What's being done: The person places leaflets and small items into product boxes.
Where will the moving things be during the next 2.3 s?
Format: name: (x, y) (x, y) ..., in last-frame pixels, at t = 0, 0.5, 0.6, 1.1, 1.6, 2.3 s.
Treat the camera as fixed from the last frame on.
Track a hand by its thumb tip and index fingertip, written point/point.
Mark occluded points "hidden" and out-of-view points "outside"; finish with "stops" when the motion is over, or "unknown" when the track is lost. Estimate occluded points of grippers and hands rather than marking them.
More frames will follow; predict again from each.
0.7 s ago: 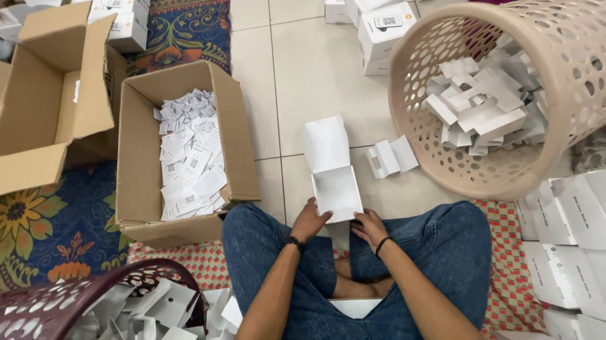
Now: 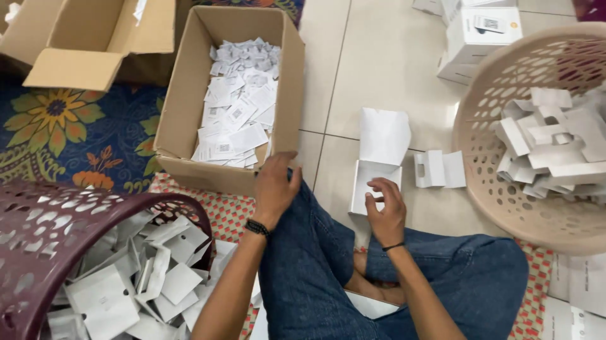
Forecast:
cardboard carton of leaflets: (232, 99) (236, 104) (232, 102) (228, 121) (234, 120) (234, 120)
white folded leaflet: (248, 138) (248, 138) (248, 138) (248, 138) (249, 163) (270, 160)
left hand: (299, 167)/(293, 154) (265, 174)/(260, 175) (261, 173)/(256, 172) (241, 197)/(241, 196) (252, 175)/(249, 159) (246, 151)/(251, 154)
right hand: (368, 193)/(370, 182) (269, 218)/(267, 210) (271, 218)/(269, 208) (278, 205)/(277, 196) (279, 177)/(275, 171) (279, 162)/(280, 160)

